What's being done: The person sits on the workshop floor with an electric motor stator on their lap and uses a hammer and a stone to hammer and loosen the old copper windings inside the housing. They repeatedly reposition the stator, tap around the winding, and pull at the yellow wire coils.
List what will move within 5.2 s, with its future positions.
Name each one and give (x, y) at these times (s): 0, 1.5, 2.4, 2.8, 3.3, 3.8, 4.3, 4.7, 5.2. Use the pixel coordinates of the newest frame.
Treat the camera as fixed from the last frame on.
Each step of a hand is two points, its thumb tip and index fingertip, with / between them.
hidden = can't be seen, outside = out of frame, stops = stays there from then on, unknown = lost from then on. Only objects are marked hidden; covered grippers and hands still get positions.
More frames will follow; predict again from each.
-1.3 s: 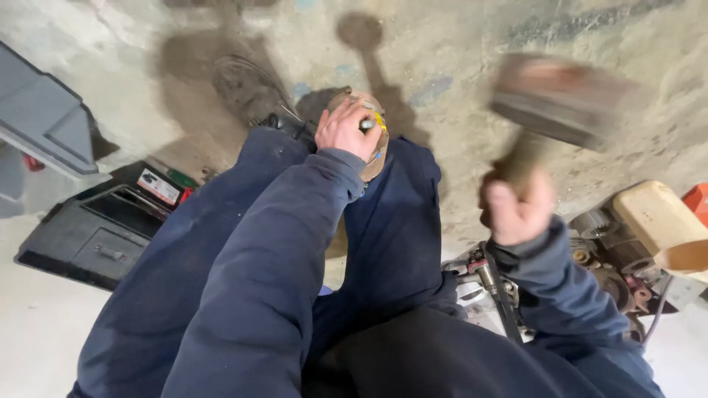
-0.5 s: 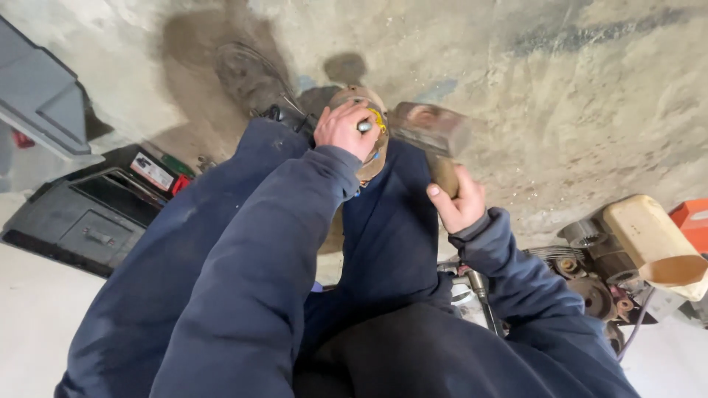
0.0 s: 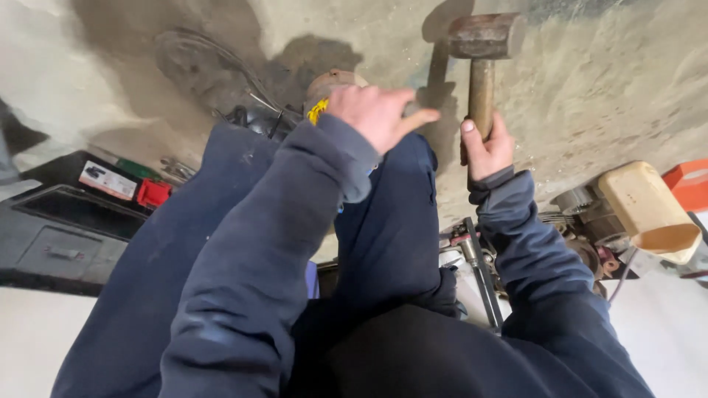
club hammer with wooden handle: (482, 64) (463, 75) (462, 77) (461, 72) (457, 70) (458, 70) (454, 67) stops
steel chisel: (407, 109) (351, 59) (325, 133) (354, 153) (363, 138) (368, 109) (364, 114) (365, 118) (370, 122)
motor stator with yellow-bound copper windings: (330, 117) (330, 117) (356, 143) (350, 141) (351, 138) (363, 136) (358, 139) stops
left hand: (426, 113)/(393, 100) (361, 68)/(361, 48) (350, 150)/(350, 128) (376, 166)/(349, 145) (382, 153)/(352, 143) (388, 121)/(393, 105) (380, 119)/(381, 104) (381, 121)/(382, 109) (382, 127)/(385, 116)
right hand: (467, 122)/(468, 125) (460, 111)/(444, 128) (456, 108)/(431, 120) (455, 104)/(429, 119) (453, 104)/(428, 118) (455, 103)/(430, 117) (451, 100)/(429, 115) stops

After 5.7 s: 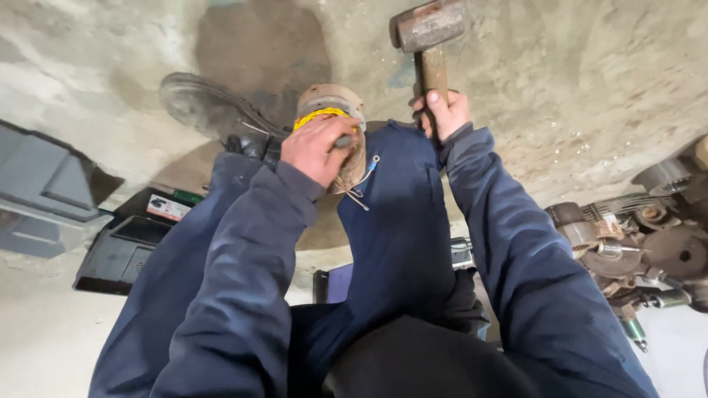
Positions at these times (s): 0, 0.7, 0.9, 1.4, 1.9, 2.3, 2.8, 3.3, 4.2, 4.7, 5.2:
club hammer with wooden handle: (434, 53) (405, 151) (381, 160) (377, 147) (440, 150) (566, 208) (614, 132) (614, 103) (439, 74) (450, 34) (471, 14)
steel chisel: (343, 142) (338, 137) (334, 138) (336, 132) (339, 126) (342, 118) (345, 113) (351, 107) (343, 106) (265, 78) (334, 161)
motor stator with yellow-bound copper windings: (334, 148) (331, 158) (331, 158) (333, 155) (330, 156) (334, 152) (338, 148) (343, 144) (342, 145) (301, 164) (317, 153)
left hand: (345, 146)/(348, 133) (349, 132)/(345, 120) (348, 136)/(343, 113) (348, 141)/(345, 109) (346, 126)/(341, 116) (345, 118)/(339, 105) (349, 115)/(342, 103) (355, 113)/(348, 104) (353, 112)/(350, 105) (287, 77)/(296, 81) (347, 183)/(329, 152)
right hand: (431, 91)/(419, 109) (416, 195)/(433, 178) (403, 196)/(419, 181) (410, 185)/(427, 167) (420, 183)/(434, 178) (546, 173)/(521, 199) (531, 138)/(534, 164) (502, 114)/(505, 153) (462, 128)/(471, 130) (468, 92)/(474, 100) (475, 70)/(479, 78)

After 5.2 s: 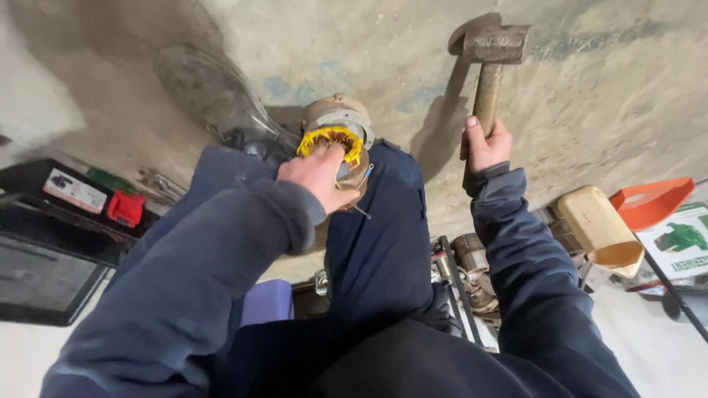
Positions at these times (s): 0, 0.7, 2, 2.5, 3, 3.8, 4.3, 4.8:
club hammer with wooden handle: (491, 71) (491, 72) (479, 93) (479, 93) (479, 93) (491, 88) (498, 139) (501, 208)
steel chisel: (343, 171) (365, 173) (293, 164) (297, 160) (355, 141) (371, 147) (366, 139) (359, 136)
motor stator with yellow-bound copper windings: (334, 161) (352, 152) (337, 172) (341, 166) (363, 178) (359, 165) (354, 164) (346, 163)
left hand: (356, 196)/(338, 161) (370, 186)/(357, 165) (323, 198)/(299, 133) (330, 189)/(301, 132) (371, 146)/(375, 134) (383, 150)/(372, 142) (375, 141)/(366, 126) (366, 139)/(358, 131)
right hand: (473, 115)/(472, 122) (468, 113)/(464, 122) (331, 207)/(365, 142) (346, 197)/(377, 139) (470, 123)/(486, 111) (447, 117)/(475, 107) (452, 187)/(465, 158) (447, 222)/(484, 179)

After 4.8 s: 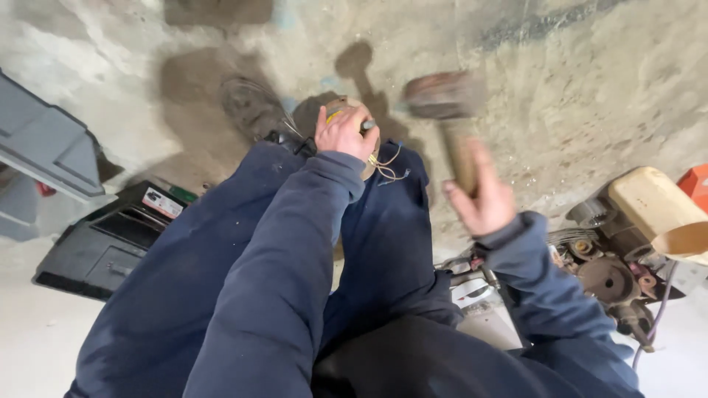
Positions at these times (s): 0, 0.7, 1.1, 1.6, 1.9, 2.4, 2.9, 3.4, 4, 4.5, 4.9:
club hammer with wooden handle: (450, 122) (483, 89) (395, 130) (403, 139) (609, 130) (648, 120) (548, 44) (458, 78) (477, 73) (466, 73) (466, 73)
steel chisel: (367, 125) (366, 123) (367, 122) (368, 121) (367, 116) (369, 112) (368, 116) (365, 108) (291, 129) (319, 149) (332, 151)
motor stator with yellow-bound copper windings: (356, 146) (357, 145) (357, 144) (354, 142) (354, 142) (355, 138) (353, 137) (339, 142) (339, 142) (340, 147) (339, 149)
left hand: (374, 127)/(366, 121) (373, 124)/(365, 120) (371, 123)/(364, 109) (375, 119)/(365, 122) (376, 120)/(364, 115) (378, 116)/(366, 110) (374, 116)/(366, 101) (389, 98)/(388, 102) (305, 144)/(304, 129) (339, 164)/(335, 149) (351, 164)/(331, 153)
right hand: (445, 186)/(471, 140) (468, 162)/(502, 129) (420, 185)/(434, 145) (423, 190)/(438, 153) (526, 143)/(595, 102) (533, 143)/(561, 123) (487, 127)/(521, 100) (446, 136)/(466, 116) (457, 124)/(465, 113) (372, 199)/(387, 153) (344, 194)/(374, 142)

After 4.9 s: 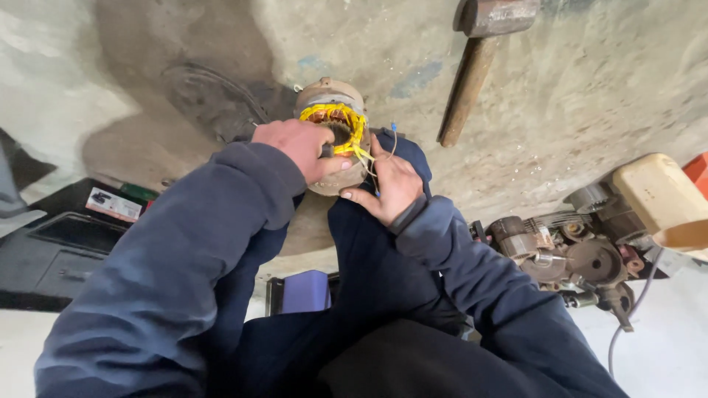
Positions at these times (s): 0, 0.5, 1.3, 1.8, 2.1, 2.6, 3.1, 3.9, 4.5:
club hammer with wooden handle: (483, 46) (483, 46) (483, 46) (483, 46) (483, 46) (482, 39) (479, 29) (481, 52) (481, 52)
steel chisel: (326, 149) (325, 124) (334, 130) (336, 123) (346, 139) (337, 127) (346, 115) (341, 99) (342, 98)
motor stator with yellow-bound copper windings: (334, 147) (339, 153) (339, 154) (342, 151) (342, 150) (336, 151) (338, 147) (347, 141) (343, 135)
left hand: (350, 166)/(325, 150) (353, 128)/(356, 117) (357, 131)/(361, 122) (367, 117)/(348, 126) (361, 129)/(363, 107) (349, 124)/(353, 106) (355, 118)/(357, 109) (354, 109)/(355, 100) (352, 104)/(339, 82)
right hand: (343, 197)/(375, 133) (350, 200)/(372, 133) (350, 200)/(372, 133) (353, 197)/(375, 135) (356, 193)/(373, 134) (450, 70)/(496, 49) (454, 63)/(490, 41) (323, 179)/(377, 117) (320, 168)/(368, 116)

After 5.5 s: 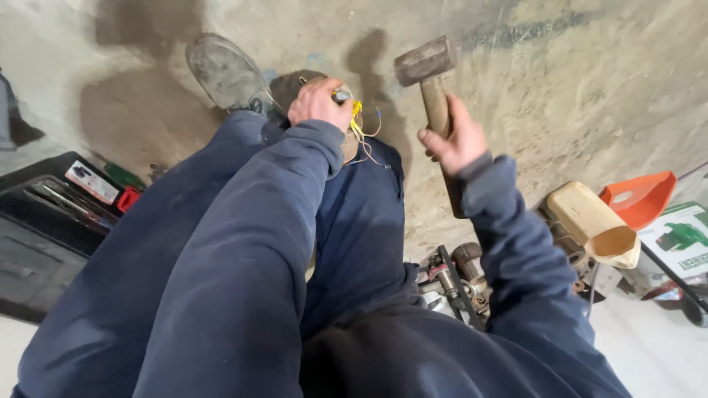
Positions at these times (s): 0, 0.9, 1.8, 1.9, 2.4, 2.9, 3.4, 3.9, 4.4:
club hammer with wooden handle: (434, 88) (390, 96) (571, 84) (376, 107) (377, 103) (367, 94) (442, 87) (448, 78) (459, 81)
steel chisel: (341, 96) (343, 96) (346, 97) (344, 98) (341, 94) (344, 101) (347, 109) (325, 84) (275, 45)
left hand: (347, 100)/(340, 85) (351, 104)/(339, 73) (356, 106)/(343, 77) (345, 100)/(336, 75) (347, 103)/(334, 73) (356, 107)/(339, 80) (364, 99)/(347, 112) (356, 70)/(340, 89) (285, 48)/(284, 42)
right hand: (422, 135)/(438, 100) (405, 136)/(419, 131) (446, 115)/(446, 103) (406, 152)/(413, 125) (395, 145)/(407, 138) (392, 139)/(400, 128) (443, 122)/(440, 125) (440, 107)/(437, 111) (449, 108)/(444, 113)

